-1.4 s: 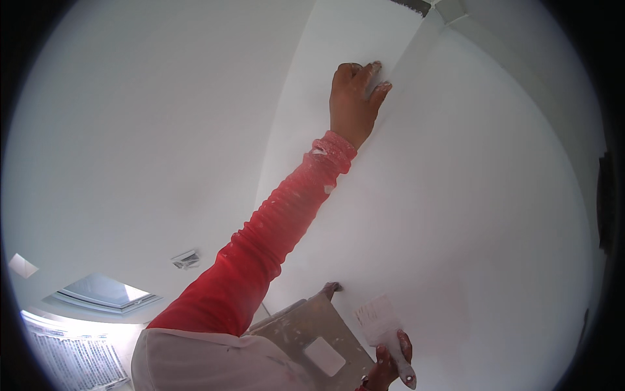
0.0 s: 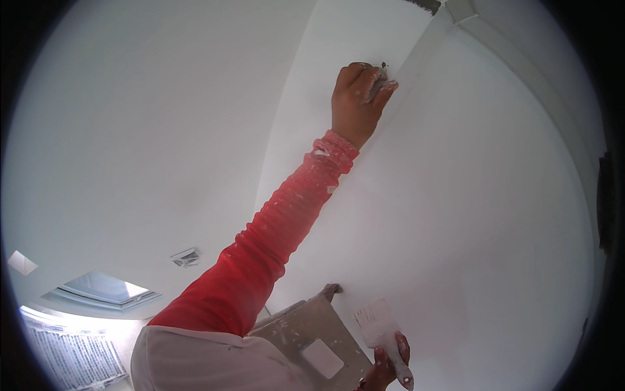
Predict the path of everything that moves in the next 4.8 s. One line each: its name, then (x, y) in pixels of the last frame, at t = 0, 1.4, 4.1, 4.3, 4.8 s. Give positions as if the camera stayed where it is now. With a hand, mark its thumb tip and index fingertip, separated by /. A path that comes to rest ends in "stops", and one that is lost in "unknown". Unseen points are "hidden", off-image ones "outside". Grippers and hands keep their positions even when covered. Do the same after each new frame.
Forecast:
left hand: (392, 85)/(380, 72) (388, 91)/(377, 82) (384, 102)/(377, 87) (384, 98)/(380, 79) (385, 96)/(378, 75)

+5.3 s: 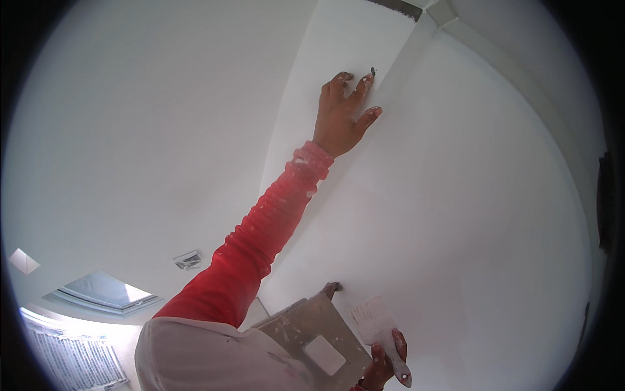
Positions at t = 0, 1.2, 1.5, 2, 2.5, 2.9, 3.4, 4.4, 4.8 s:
wide white paintbrush: (382, 333) (395, 302) (421, 268) (430, 84) (421, 56) (423, 57) (443, 68) (401, 317) (373, 340)
left hand: (377, 110)/(369, 80) (385, 103)/(365, 59) (360, 184)/(352, 146) (284, 346)/(285, 328) (288, 339)/(286, 325) (288, 339)/(286, 324) (287, 339)/(286, 324) (291, 308)/(291, 289) (365, 112)/(351, 83)
right hand: (372, 343)/(389, 332) (385, 316)/(411, 302) (412, 282)/(446, 264) (438, 76)/(437, 56) (421, 42)/(417, 29) (425, 41)/(420, 31) (451, 61)/(447, 43) (385, 308)/(395, 300) (372, 345)/(383, 336)

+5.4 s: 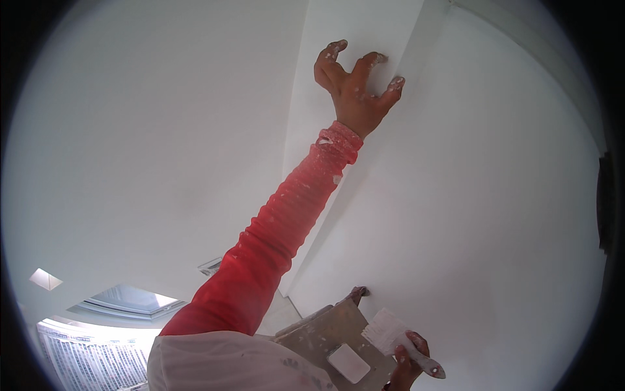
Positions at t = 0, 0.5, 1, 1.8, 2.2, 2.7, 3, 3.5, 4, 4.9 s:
wide white paintbrush: (399, 340) (398, 339) (396, 340) (395, 342) (393, 343) (409, 334) (510, 192) (446, 37) (451, 20) (386, 346)
left hand: (396, 82)/(382, 61) (395, 84)/(383, 64) (395, 83)/(382, 66) (395, 86)/(380, 71) (396, 86)/(381, 69) (379, 101)/(362, 91) (333, 283)/(331, 277) (311, 342)/(306, 329) (311, 342)/(305, 329) (305, 335)/(293, 323)
right hand: (397, 346)/(406, 334) (397, 347)/(406, 334) (396, 347)/(405, 335) (395, 347)/(400, 338) (392, 348)/(400, 339) (406, 336)/(418, 324) (516, 200)/(544, 173) (437, 25)/(441, 17) outside (398, 351)/(411, 344)

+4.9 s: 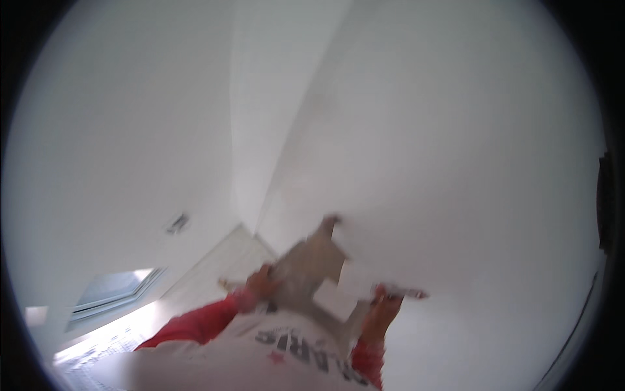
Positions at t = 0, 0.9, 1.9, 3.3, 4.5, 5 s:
wide white paintbrush: (371, 283) (328, 293) (366, 283) hidden hidden hidden
left hand: (285, 279)/(270, 268) (305, 297)/(319, 268) (290, 274)/(275, 267) (302, 283)/(285, 281) (302, 283)/(294, 277) (298, 281)/(286, 275)
right hand: (385, 288)/(396, 279) (326, 299)/(328, 290) (383, 281)/(374, 266) unknown

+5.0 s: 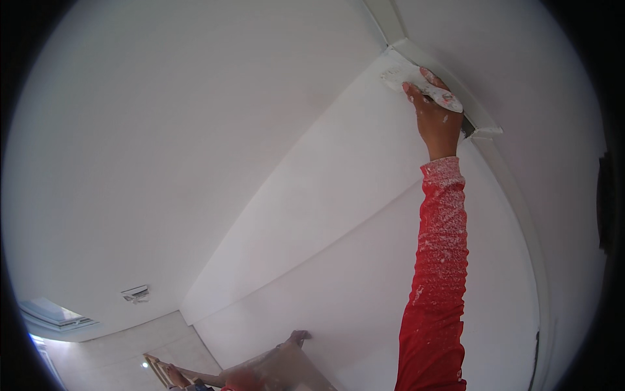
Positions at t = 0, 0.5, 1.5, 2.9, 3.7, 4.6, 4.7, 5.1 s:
wide white paintbrush: (416, 82) (429, 94) (455, 131) (415, 95) (398, 68) (400, 71) stops
right hand: (405, 86)/(418, 74) (421, 97)/(432, 86) (448, 138)/(460, 125) (402, 98)/(413, 82) (390, 73)/(398, 60) (398, 76)/(405, 62) (399, 76)/(406, 62) (394, 76)/(404, 64)

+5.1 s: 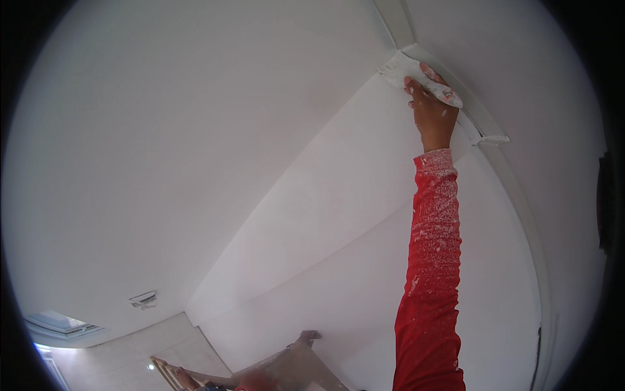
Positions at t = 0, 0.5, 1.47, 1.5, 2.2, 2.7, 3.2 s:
wide white paintbrush: (416, 76) (430, 90) (464, 142) (465, 143) (481, 166) (492, 186) (485, 172)
right hand: (408, 80)/(418, 68) (423, 95)/(432, 84) (461, 150)/(470, 137) (462, 151)/(471, 139) (477, 175)/(488, 162) (494, 197)/(503, 186) (480, 176)/(488, 169)

